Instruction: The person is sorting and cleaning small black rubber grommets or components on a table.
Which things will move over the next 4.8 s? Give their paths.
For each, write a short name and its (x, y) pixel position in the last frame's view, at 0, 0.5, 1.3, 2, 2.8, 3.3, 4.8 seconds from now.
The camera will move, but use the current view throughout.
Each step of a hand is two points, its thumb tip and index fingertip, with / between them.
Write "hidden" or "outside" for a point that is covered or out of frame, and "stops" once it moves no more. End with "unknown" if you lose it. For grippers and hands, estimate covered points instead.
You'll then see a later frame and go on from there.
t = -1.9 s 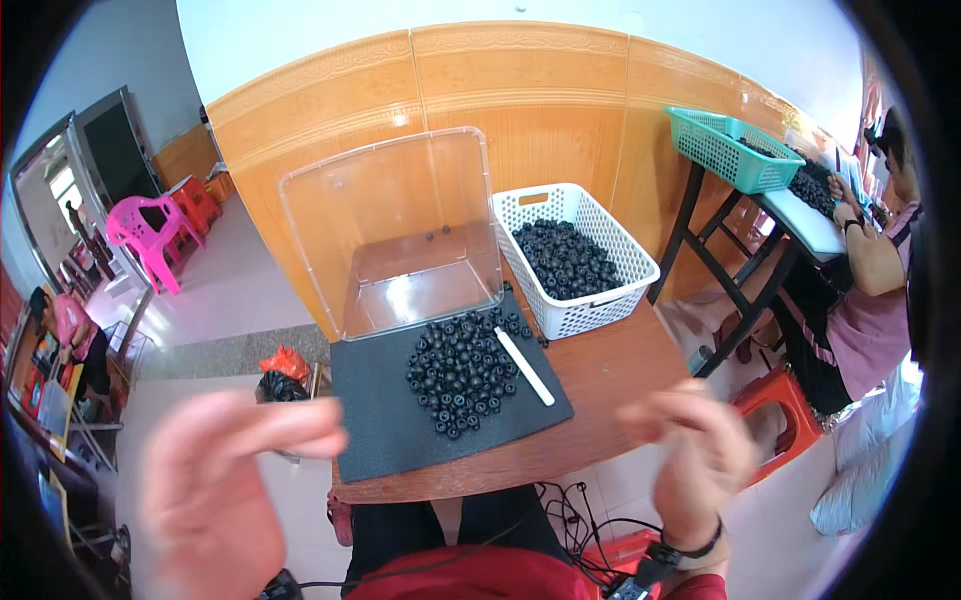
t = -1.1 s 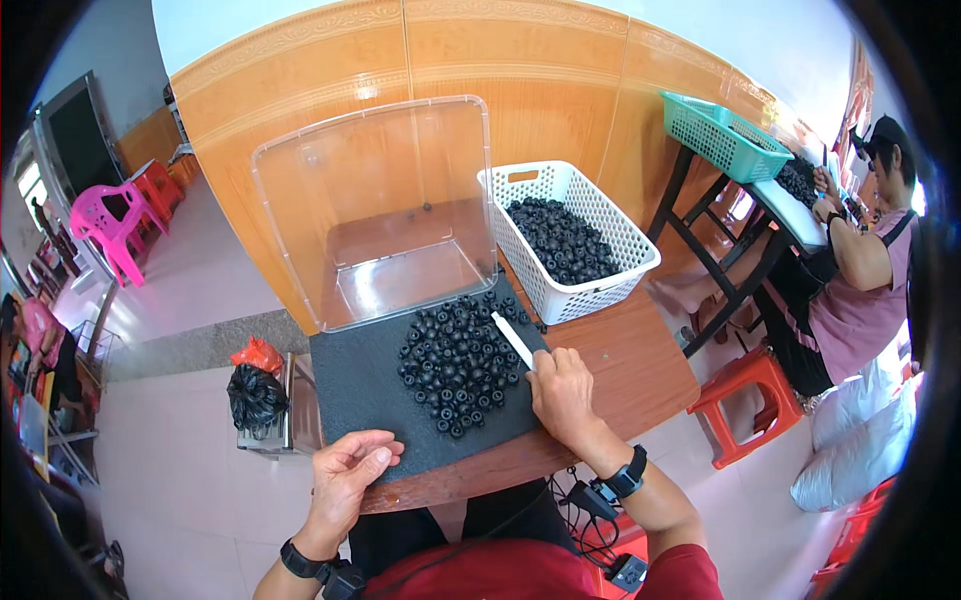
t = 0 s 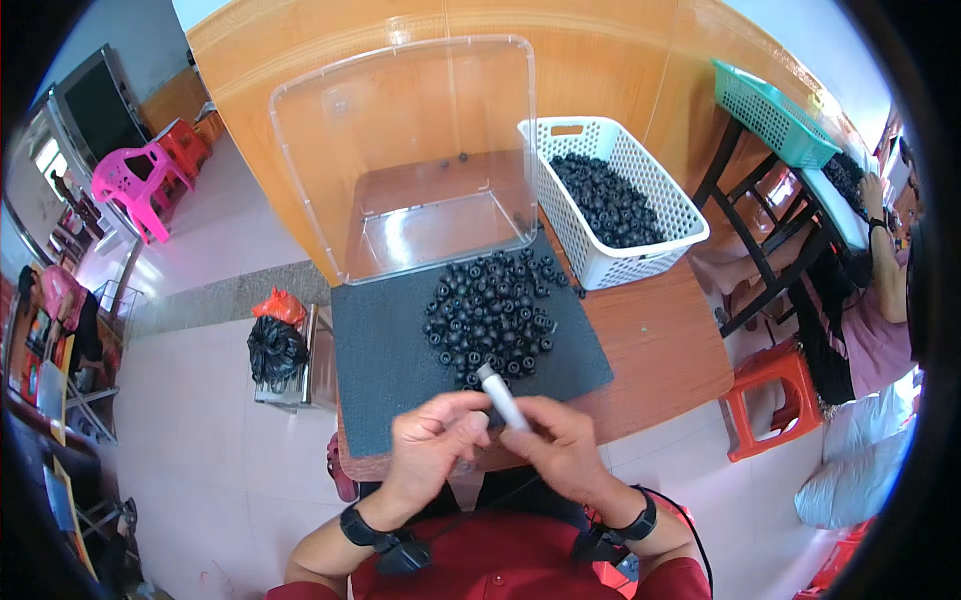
white craft knife: (506, 405) (551, 393) (562, 373) (552, 368) (490, 423) (486, 419) (485, 430)
black rubber grommet: hidden hidden (477, 396) (469, 407) (459, 420) (455, 433) (448, 438)
left hand: (481, 418)/(487, 403) (488, 429)/(503, 392) (440, 399)/(434, 356) (484, 410)/(491, 389) (459, 431)/(456, 400) (464, 439)/(455, 415) (448, 447)/(449, 424)
right hand: (507, 438)/(503, 412) (548, 414)/(545, 398) (556, 395)/(551, 384) (547, 384)/(539, 380) (474, 432)/(480, 404) (472, 434)/(466, 424) (479, 447)/(473, 424)

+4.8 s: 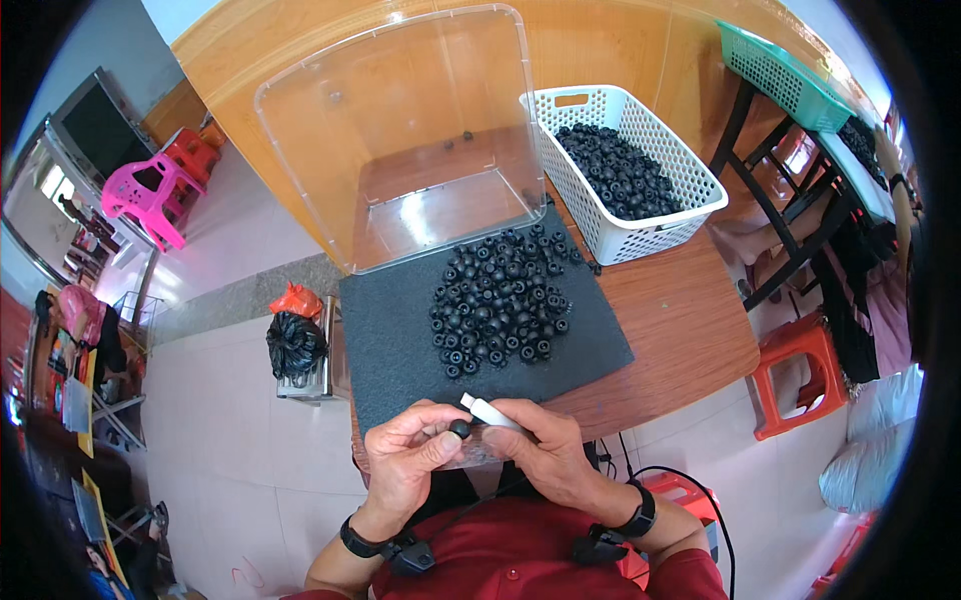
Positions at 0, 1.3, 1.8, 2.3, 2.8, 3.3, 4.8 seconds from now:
white craft knife: (497, 418) (504, 432) (501, 432) (518, 435) (524, 436) (531, 439) (533, 439)
right hand: (491, 437)/(486, 413) (494, 435)/(488, 434) (492, 418)/(481, 429) (490, 419)/(486, 418) (490, 425)/(485, 421) (467, 451)/(489, 422) (474, 451)/(489, 423)

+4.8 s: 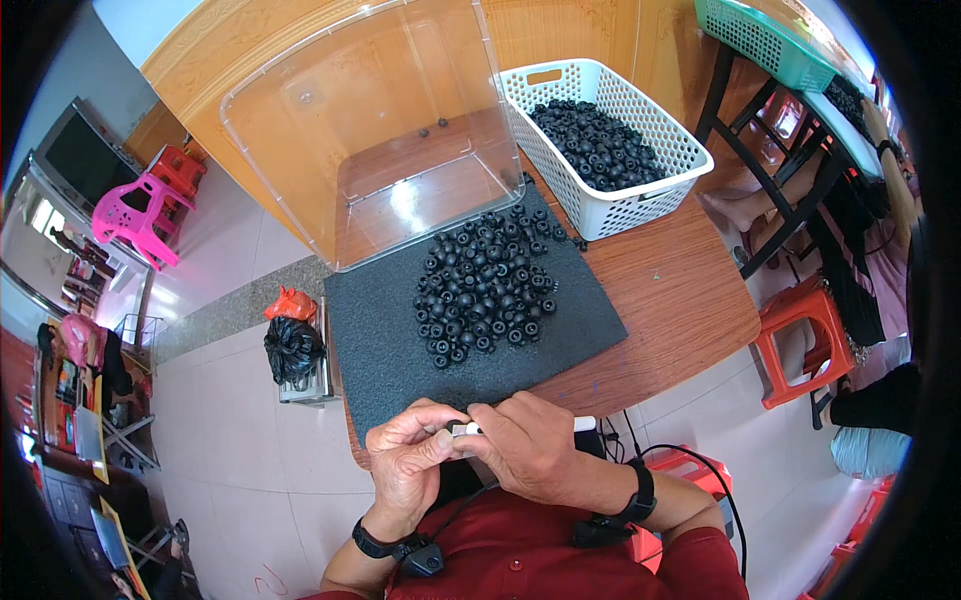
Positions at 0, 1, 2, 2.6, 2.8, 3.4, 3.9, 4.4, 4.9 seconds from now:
white craft knife: (526, 426) (511, 418) (505, 419) (530, 418) (634, 279) (657, 278) (613, 338) (588, 370) (528, 383)
black rubber grommet: (455, 429) (469, 422) (456, 408) hidden hidden hidden hidden hidden hidden
left hand: (456, 436)/(457, 415) (464, 437)/(465, 420) (450, 411)/(448, 390) (477, 432)/(467, 399) (432, 412)/(423, 388) (435, 355)/(435, 335) (450, 359)/(451, 344) (451, 360)/(455, 344) (453, 373)/(457, 345)
right hand: (466, 442)/(479, 413) (483, 429)/(484, 427) (475, 421)/(475, 417) (500, 419)/(506, 413) (598, 284)/(605, 290) (630, 269)/(638, 270) (582, 338)/(591, 331) (550, 370)/(558, 359) (494, 388)/(502, 370)

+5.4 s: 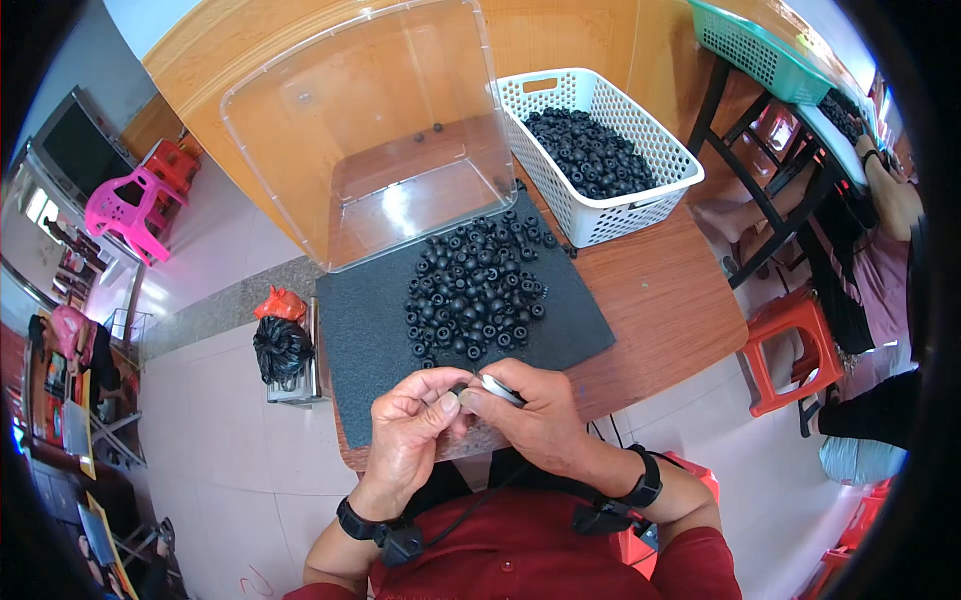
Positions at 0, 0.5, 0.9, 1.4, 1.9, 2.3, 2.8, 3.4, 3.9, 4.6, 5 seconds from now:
white craft knife: (508, 394) (503, 406) (513, 413) (514, 414) (514, 416) (517, 421) (517, 419) (523, 413) (518, 414) (496, 415) (490, 425)
black rubber grommet: (458, 391) (445, 404) (447, 407) (447, 410) (449, 412) (450, 416) (448, 422) (452, 422) (449, 423) (443, 417) (452, 413)
left hand: (454, 398)/(463, 381) (437, 408)/(448, 393) (438, 413)/(449, 395) (436, 413)/(450, 397) (436, 414)/(451, 399) (436, 416)/(453, 403) (439, 426)/(454, 409) (438, 423)/(461, 414) (437, 420)/(462, 418) (435, 421)/(450, 405) (447, 420)/(449, 396)
right hand: (470, 398)/(477, 397) (477, 407)/(477, 397) (465, 412)/(470, 399) (467, 412)/(473, 401) (466, 416)/(471, 405) (465, 423)/(473, 405) (463, 430)/(476, 404) (466, 425)/(483, 412) (463, 430)/(478, 418) (460, 423)/(460, 416) (460, 424)/(461, 414)

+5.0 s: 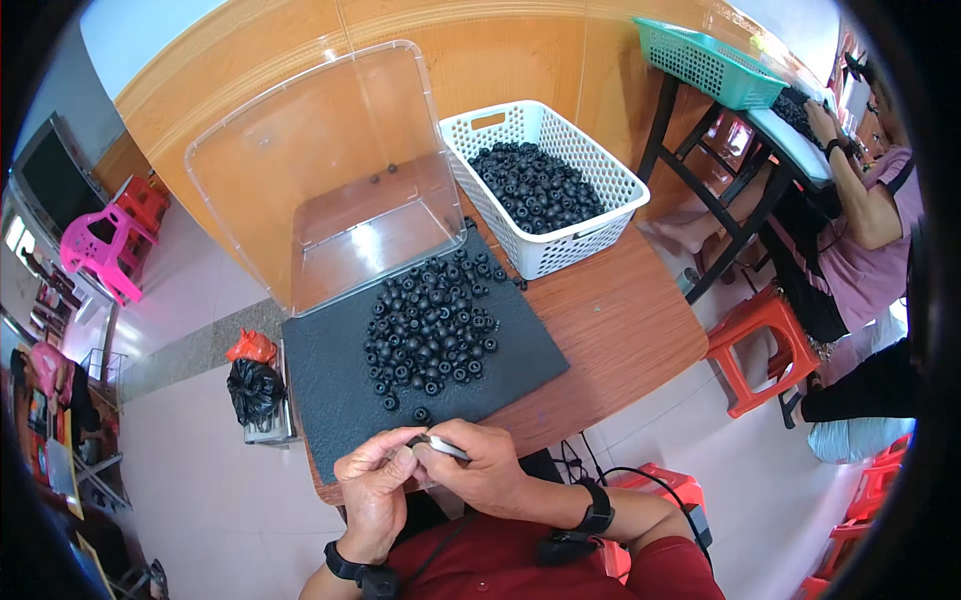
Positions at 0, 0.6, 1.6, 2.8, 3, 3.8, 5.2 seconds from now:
white craft knife: (453, 451) (630, 176) (478, 435) (469, 435) (472, 437) (455, 439) (467, 448)
black rubber grommet: (422, 414) (428, 412) (417, 424) (411, 439) (409, 439) (407, 441) (406, 449)
left hand: (411, 449)/(413, 427) (418, 432)/(419, 406) (405, 418)/(417, 404) (401, 441)/(417, 426) (397, 439)/(414, 427) (395, 446)/(408, 428) (395, 453)/(408, 438)
right hand: (425, 453)/(425, 443) (605, 170)/(608, 197) (446, 443)/(447, 427) (444, 437)/(443, 424) (430, 440)/(432, 431) (419, 448)/(420, 442) (427, 452)/(426, 438)

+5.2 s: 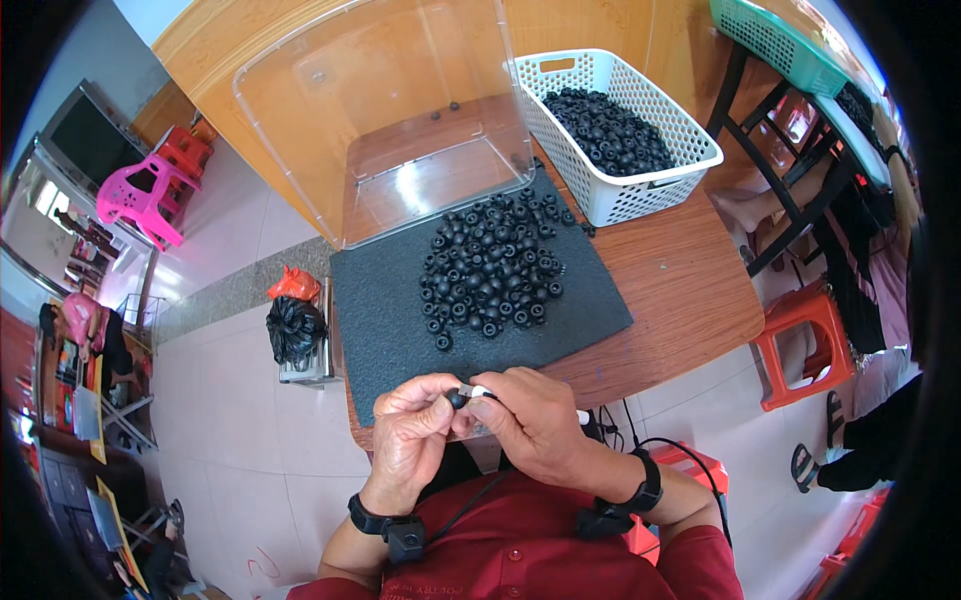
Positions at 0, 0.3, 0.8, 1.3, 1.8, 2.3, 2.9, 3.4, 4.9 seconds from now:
white craft knife: (520, 402) (526, 405) (532, 409) (514, 393) (518, 393) (525, 385) (668, 165) (614, 295) (514, 401)
black rubber grommet: (456, 397) (459, 397) (460, 403) (457, 395) (467, 397) (482, 383) hidden hidden hidden
black rubber grommet: (443, 342) (443, 342) (443, 342) (443, 342) (443, 342) (443, 342) (450, 344) hidden (455, 395)
left hand: (443, 402)/(457, 386) (446, 403)/(459, 386) (449, 407)/(464, 390) (444, 396)/(465, 385) (457, 403)/(471, 385) (478, 391)/(479, 364) (450, 361)/(444, 336) (447, 358)/(450, 342) (443, 403)/(458, 384)
right hand: (477, 403)/(477, 387) (477, 408)/(485, 391) (474, 415)/(487, 379) (481, 402)/(492, 387) (483, 399)/(490, 395) (496, 383)/(499, 385) (644, 159)/(652, 180) (585, 295)/(590, 299) (481, 405)/(479, 386)

